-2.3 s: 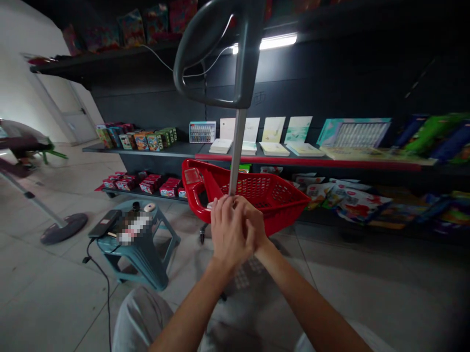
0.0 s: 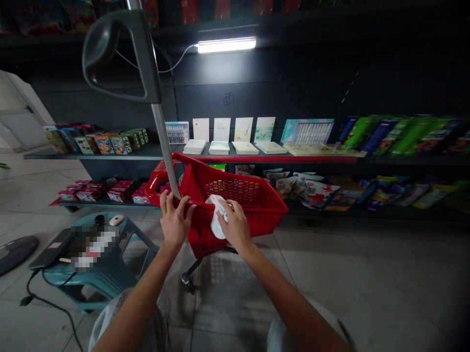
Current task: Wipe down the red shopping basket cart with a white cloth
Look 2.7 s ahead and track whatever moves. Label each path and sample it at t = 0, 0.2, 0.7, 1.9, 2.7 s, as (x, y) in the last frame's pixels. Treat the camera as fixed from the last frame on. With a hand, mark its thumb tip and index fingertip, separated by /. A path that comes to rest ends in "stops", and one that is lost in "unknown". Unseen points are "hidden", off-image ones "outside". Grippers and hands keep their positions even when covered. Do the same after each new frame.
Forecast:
white cloth: (218, 216) (206, 209) (260, 213) (200, 243) (242, 220)
left hand: (193, 206)/(189, 198) (193, 206)/(190, 198) (197, 205)/(192, 197) (199, 207)/(202, 194) (207, 210)/(205, 196)
right hand: (221, 212)/(219, 200) (211, 216)/(206, 200) (268, 211)/(266, 202) (210, 236)/(205, 235) (238, 222)/(240, 220)

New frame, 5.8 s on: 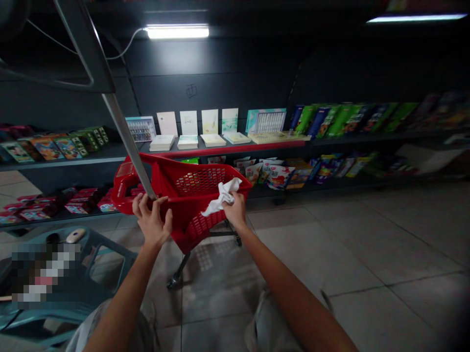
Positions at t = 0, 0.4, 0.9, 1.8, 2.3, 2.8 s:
red shopping cart: (187, 198) (194, 202) (198, 196) (187, 202) (183, 203) (178, 205)
white cloth: (223, 196) (240, 192) (257, 183) (230, 211) (221, 221) (207, 225)
left hand: (171, 209)/(166, 200) (164, 208)/(159, 197) (158, 202)/(156, 191) (142, 202)/(138, 193) (134, 204)/(130, 195) (186, 217)/(187, 210)
right hand: (224, 202)/(225, 193) (254, 196)/(248, 183) (274, 179)/(273, 174) (238, 206)/(232, 201) (226, 213)/(221, 207) (214, 221)/(203, 216)

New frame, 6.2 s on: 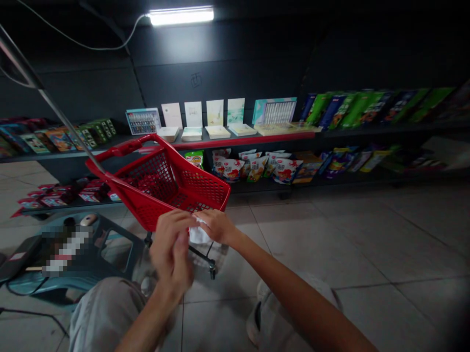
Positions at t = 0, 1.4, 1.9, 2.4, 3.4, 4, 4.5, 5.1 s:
red shopping cart: (167, 191) (164, 198) (165, 194) (168, 193) (169, 196) (183, 199) (201, 202) (209, 204)
white cloth: (199, 233) (216, 228) (203, 248) (207, 247) (238, 207) (231, 189) (231, 198) (231, 206)
left hand: (197, 223)/(198, 212) (182, 219)/(180, 227) (196, 224)/(196, 228) (204, 222)/(202, 228) (203, 232)/(197, 238) (200, 243)/(189, 252) (192, 238)/(183, 250) (184, 222)/(188, 218)
right hand: (197, 224)/(193, 217) (209, 228)/(209, 224) (206, 231)/(208, 230) (203, 237)/(203, 233) (239, 204)/(241, 198) (231, 206)/(227, 192) (234, 205)/(235, 196) (233, 209)/(228, 197)

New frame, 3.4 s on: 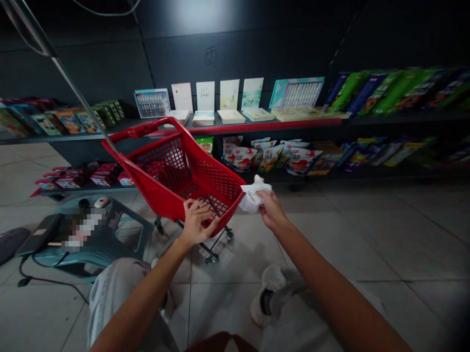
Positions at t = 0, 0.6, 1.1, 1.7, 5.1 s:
red shopping cart: (182, 181) (197, 185) (215, 188) (224, 190) (221, 193)
white cloth: (254, 195) (248, 175) (246, 185) (247, 194) (206, 185)
left hand: (218, 218)/(211, 224) (215, 229)/(204, 238) (207, 224)/(197, 236) (199, 208)/(202, 204) (200, 206)/(195, 185)
right hand: (255, 192)/(257, 186) (247, 194)/(244, 179) (250, 193)/(251, 184) (250, 197)/(244, 184) (212, 151)/(213, 153)

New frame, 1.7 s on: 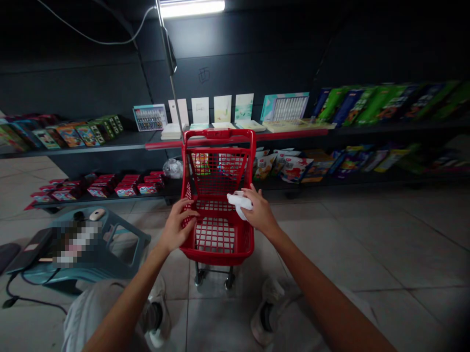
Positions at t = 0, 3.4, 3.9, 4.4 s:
white cloth: (240, 203) (202, 196) (223, 166) (222, 170)
left hand: (193, 218)/(196, 214) (195, 217)/(190, 195) (197, 217)/(192, 196) (199, 216)/(194, 194)
right hand: (243, 207)/(237, 194) (207, 162)/(208, 164) (221, 174)/(219, 165) (221, 170)/(222, 163)

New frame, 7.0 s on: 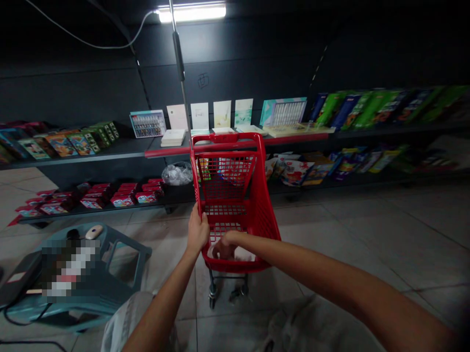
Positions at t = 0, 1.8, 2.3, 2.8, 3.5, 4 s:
red shopping cart: (231, 207) (231, 209) (227, 209) (228, 203) (229, 198) (234, 193)
white cloth: hidden (252, 204) (239, 237) (261, 181) (278, 188) (257, 199)
left hand: (205, 213)/(202, 201) (196, 204)/(198, 196) (244, 255)/(238, 252) (213, 240)/(210, 240) (203, 229)/(204, 222) (205, 227)/(205, 224)

